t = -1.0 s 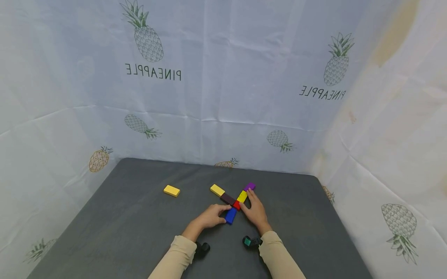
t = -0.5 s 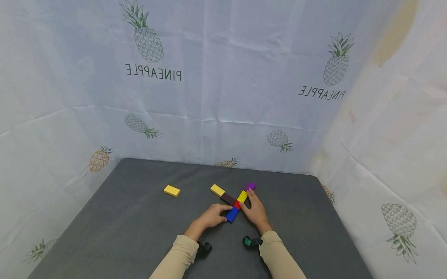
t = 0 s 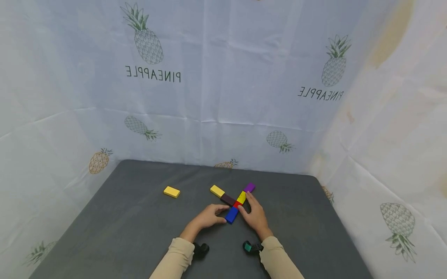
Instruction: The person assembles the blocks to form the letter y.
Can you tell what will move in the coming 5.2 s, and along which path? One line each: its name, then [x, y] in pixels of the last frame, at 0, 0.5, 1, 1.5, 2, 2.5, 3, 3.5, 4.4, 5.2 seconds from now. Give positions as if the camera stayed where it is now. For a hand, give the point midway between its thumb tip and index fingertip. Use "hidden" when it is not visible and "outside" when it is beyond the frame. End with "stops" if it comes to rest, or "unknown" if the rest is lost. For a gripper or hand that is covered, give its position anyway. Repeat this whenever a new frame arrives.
light yellow rectangular block: [172, 192] [172, 192] [172, 192] [172, 192] [172, 192] [174, 191] [175, 191] [175, 191] [176, 192] [193, 201]
left hand: [228, 217] [220, 215] [197, 207] [175, 203] [163, 201] [168, 195] [170, 193] [171, 194] [170, 195] [189, 203]

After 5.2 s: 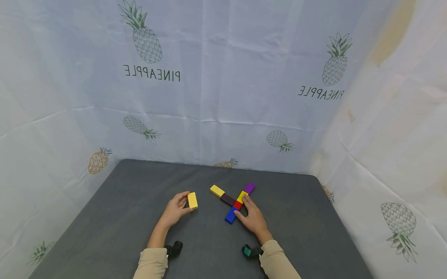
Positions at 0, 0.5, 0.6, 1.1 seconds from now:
light yellow rectangular block: [193, 201] [208, 212] [212, 215] [222, 227]
left hand: [189, 203] [206, 213] [210, 216] [221, 228]

